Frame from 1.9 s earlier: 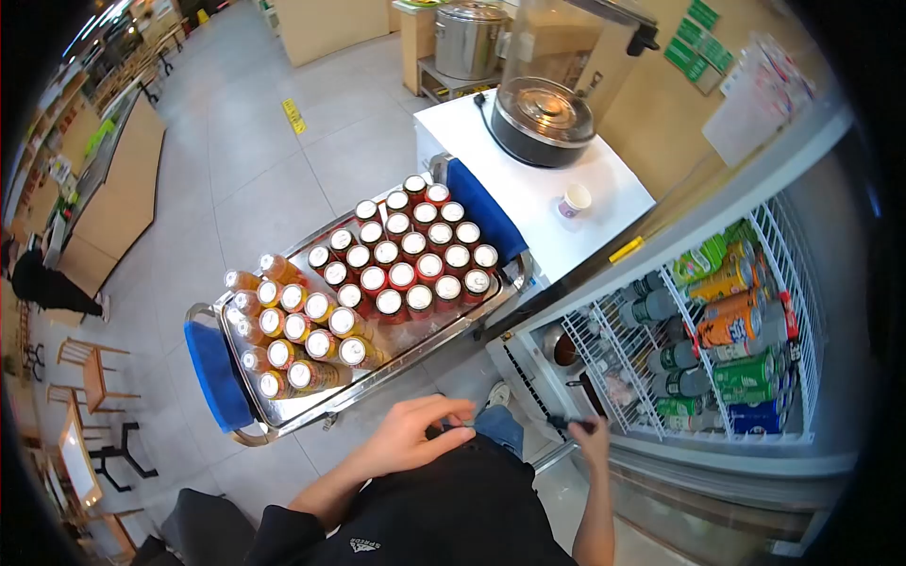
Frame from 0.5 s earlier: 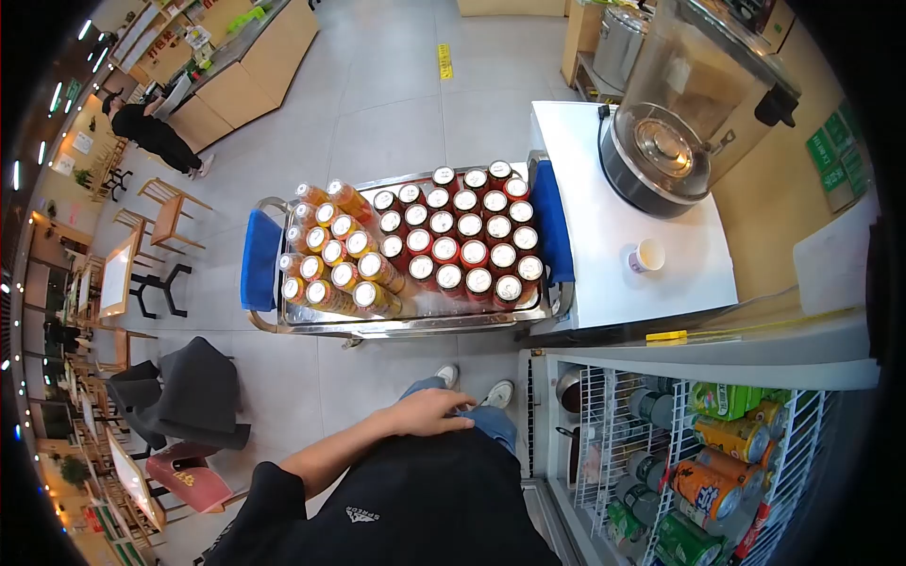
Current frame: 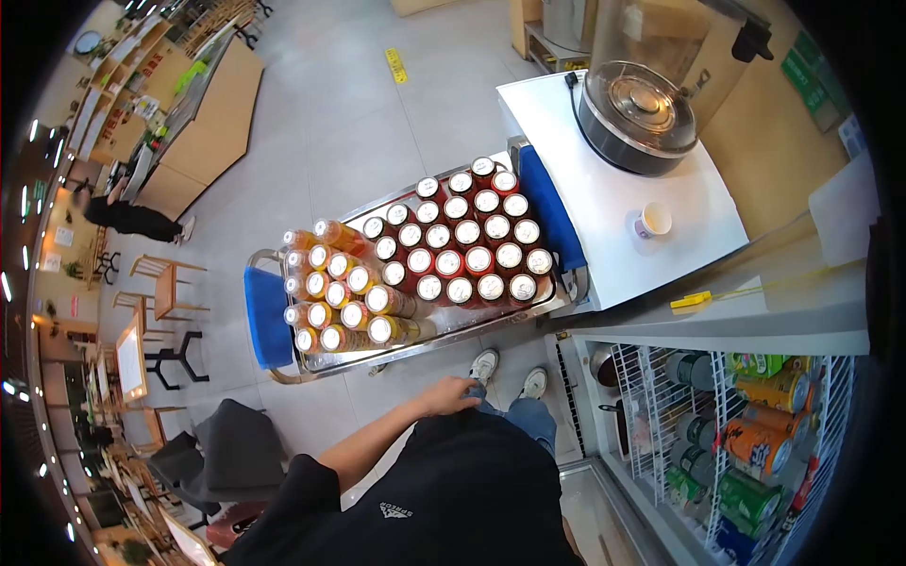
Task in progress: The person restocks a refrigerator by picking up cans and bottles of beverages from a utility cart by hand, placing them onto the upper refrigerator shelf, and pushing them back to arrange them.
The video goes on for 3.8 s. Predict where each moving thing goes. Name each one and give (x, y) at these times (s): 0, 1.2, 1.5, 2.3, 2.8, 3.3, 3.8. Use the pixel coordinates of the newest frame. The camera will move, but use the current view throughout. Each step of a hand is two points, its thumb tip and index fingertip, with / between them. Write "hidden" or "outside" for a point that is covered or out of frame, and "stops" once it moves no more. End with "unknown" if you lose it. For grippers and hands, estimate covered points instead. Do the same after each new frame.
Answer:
red herbal tea can: (520, 290) (520, 290) (520, 290) (530, 293) (530, 294) (530, 294) (551, 314)
left hand: (479, 403)/(476, 388) (477, 392)/(481, 375) (485, 375)/(491, 357) (525, 313)/(532, 274) (523, 310)/(533, 275) (523, 312)/(533, 276) (544, 336)/(552, 290)
right hand: (549, 498)/(549, 499) (472, 501)/(472, 501) (462, 501)/(461, 500) (446, 509)/(447, 508) (447, 519)/(448, 518) (461, 500)/(463, 500) (536, 488)/(548, 480)

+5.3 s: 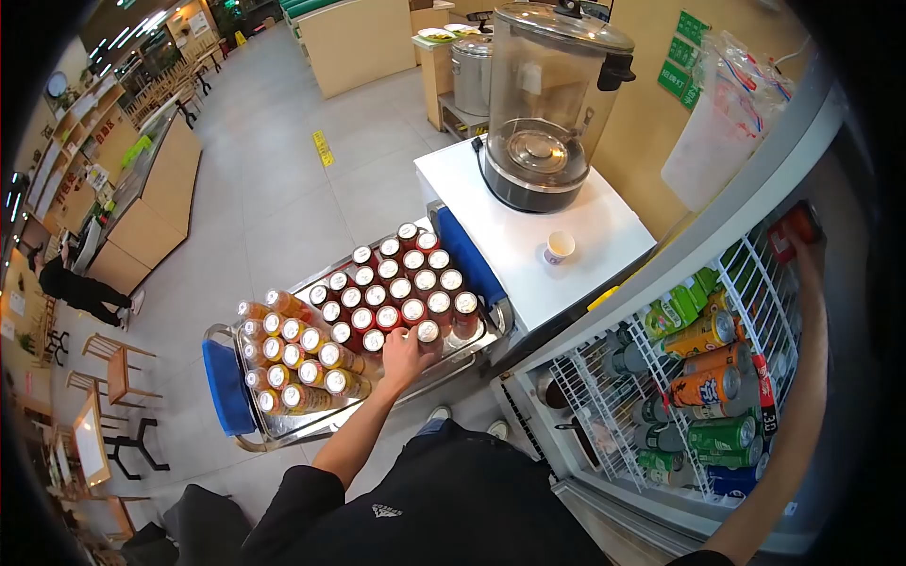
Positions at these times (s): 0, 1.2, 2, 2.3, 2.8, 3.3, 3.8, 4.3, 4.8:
red herbal tea can: (794, 232) (827, 264) hidden hidden hidden hidden hidden hidden hidden
red herbal tea can: (429, 338) (645, 389) (794, 268) (789, 235) (791, 224) (784, 233) (784, 233) (784, 233) hidden
red herbal tea can: (402, 341) (402, 341) (402, 341) (403, 341) (404, 341) (407, 340) (485, 380) (758, 407) (786, 247)
left hand: (431, 356)/(417, 328) (619, 416)/(654, 347) (453, 308)/(443, 283) (421, 335)/(413, 300) (407, 356)/(403, 326) (411, 353)/(402, 328) (481, 402)/(484, 347) (469, 319)/(465, 287) (465, 324)/(465, 288)
right hand: (787, 224)/(798, 216) (689, 440)/(732, 362) (787, 259)/(794, 258) (776, 233)/(789, 234) (779, 228)/(791, 230) (783, 290)/(803, 279) (491, 423)/(521, 374) (727, 404)/(789, 393) (769, 245)/(787, 237)

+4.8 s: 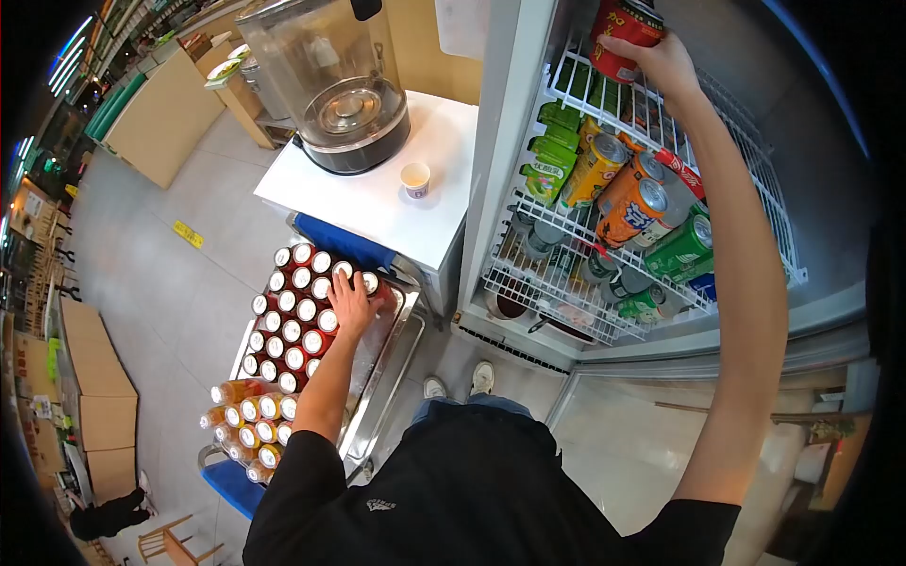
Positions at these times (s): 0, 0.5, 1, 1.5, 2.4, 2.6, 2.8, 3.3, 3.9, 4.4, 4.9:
red herbal tea can: (374, 287) (373, 290) (491, 294) (653, 40) (619, 34) (616, 32) (619, 36) (637, 38) (637, 38) hidden hidden
red herbal tea can: (330, 321) (330, 321) (330, 321) (332, 322) (334, 323) (336, 324) (358, 315) (507, 278) (661, 62) (609, 36) (608, 27)
left hand: (379, 301)/(356, 271) (383, 300)/(357, 279) (515, 339)/(475, 250) (367, 301)/(349, 282) (342, 325)/(328, 311) (346, 333)/(324, 311) (368, 325)/(337, 300) (524, 319)/(491, 225) (382, 279)/(369, 262) (337, 348)/(321, 324) (329, 349)/(307, 330)
right hand: (602, 45)/(622, 31) (632, 29)/(675, 19) (505, 334)/(489, 231) (632, 30)/(664, 19) (612, 47)/(632, 23) (606, 46)/(631, 21) (620, 30)/(657, 8) (510, 331)/(518, 218) (637, 55)/(682, 41) (588, 46)/(636, 11) (596, 29)/(636, 9)

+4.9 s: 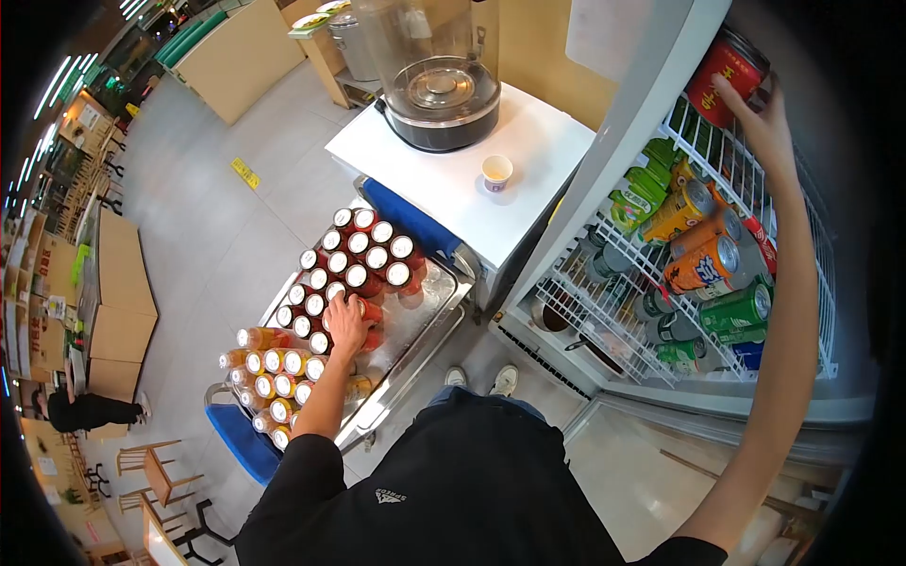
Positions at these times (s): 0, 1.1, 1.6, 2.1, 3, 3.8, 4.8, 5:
red herbal tea can: (364, 311) (781, 132) (724, 100) (715, 107) (708, 109) stops
red herbal tea can: (403, 280) (403, 280) (403, 280) (401, 282) (601, 291) (762, 105) hidden hidden
red herbal tea can: (406, 252) (406, 252) (406, 252) (406, 252) (406, 252) (406, 252) (419, 266) (461, 260)
left hand: (370, 321)/(353, 296) (431, 262)/(414, 237) (414, 295)/(393, 260) (410, 294)/(388, 265) (585, 368)/(553, 212) (397, 284)/(381, 253) (421, 277)/(411, 244) (466, 275)/(454, 227)
right hand: (718, 80)/(753, 69) (747, 116)/(778, 111) (689, 96)/(763, 75) (693, 96)/(763, 75) (589, 337)/(640, 234) (757, 113)/(783, 111) (785, 206)/(812, 183) (747, 242)/(781, 190)

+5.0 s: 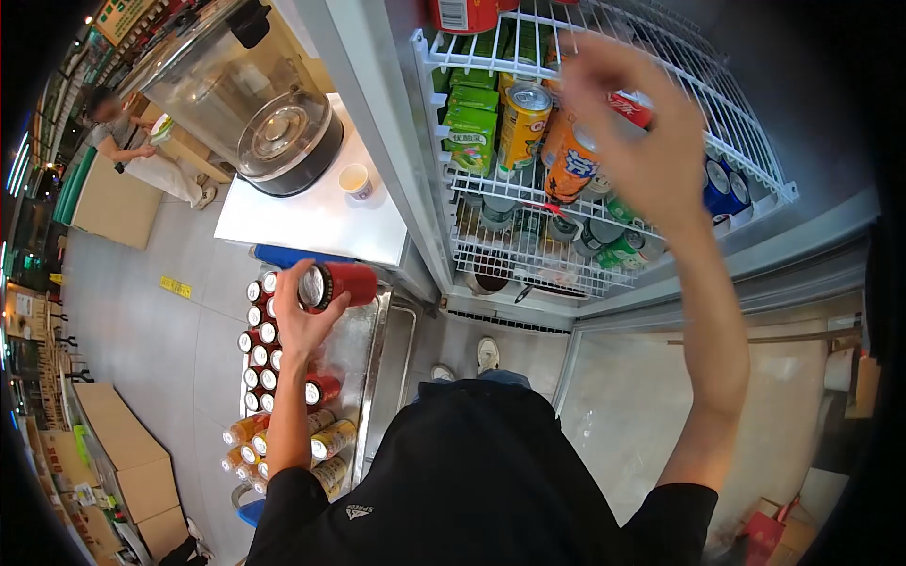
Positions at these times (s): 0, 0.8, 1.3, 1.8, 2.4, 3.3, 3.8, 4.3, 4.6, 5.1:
red herbal tea can: (337, 286) (602, 6) hidden hidden hidden hidden hidden hidden hidden hidden
red herbal tea can: (321, 389) (321, 389) (321, 389) (309, 388) (387, 332) outside (509, 1) (509, 1) (509, 1) hidden
red herbal tea can: (304, 314) (304, 314) (304, 314) (304, 314) (304, 314) (304, 314) (309, 312) (387, 309) (526, 82) (557, 10)
left hand: (343, 298)/(310, 262) (317, 300)/(302, 289) (319, 380)/(301, 367) (325, 395)/(303, 378) (423, 358)/(362, 280) (302, 336)/(279, 319) (314, 317)/(290, 313) (415, 336)/(360, 267) (410, 349)/(372, 278) (357, 332)/(353, 325)
right hand: (554, 113)/(567, 27) outside (544, 0)/outside outside (426, 362)/(387, 282) outside (618, 36)/outside (420, 347)/(368, 264) (544, 91)/(595, 8) (554, 4)/outside

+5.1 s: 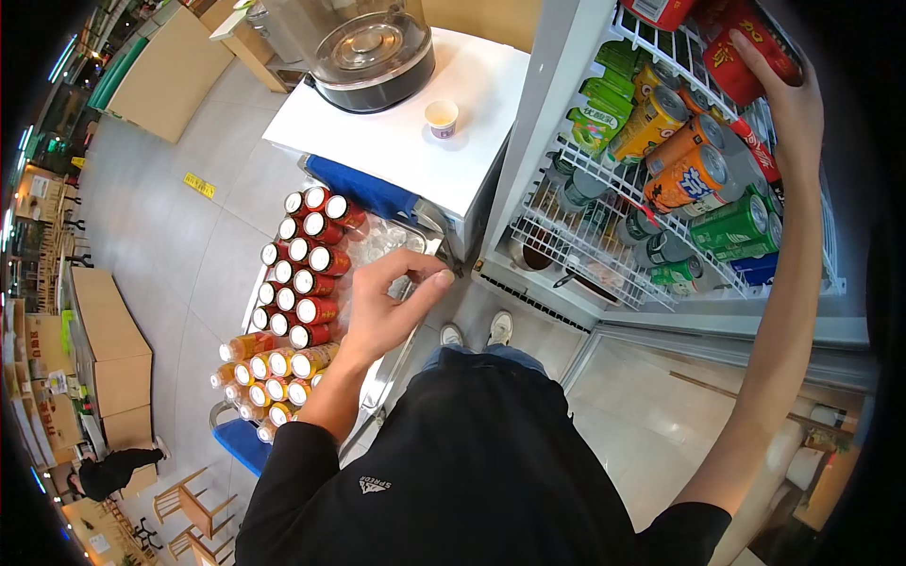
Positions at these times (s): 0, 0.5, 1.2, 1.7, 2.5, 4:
red herbal tea can: (750, 57) (734, 34) (742, 43) (742, 43) (742, 43) hidden
red herbal tea can: (344, 211) (344, 211) (348, 214) (366, 232) (772, 65) (741, 48)
red herbal tea can: (323, 228) (323, 228) (323, 228) (323, 228) (323, 228) (553, 249)
left hand: (445, 277)/(440, 268) (398, 258)/(389, 262) (346, 224)/(335, 194) (378, 243)/(350, 219) (435, 236)/(421, 205) (572, 310)/(537, 172)
right hand: (740, 46)/(773, 44) (729, 31)/(761, 25) (781, 105)/(814, 95) (783, 105)/(806, 85) unknown

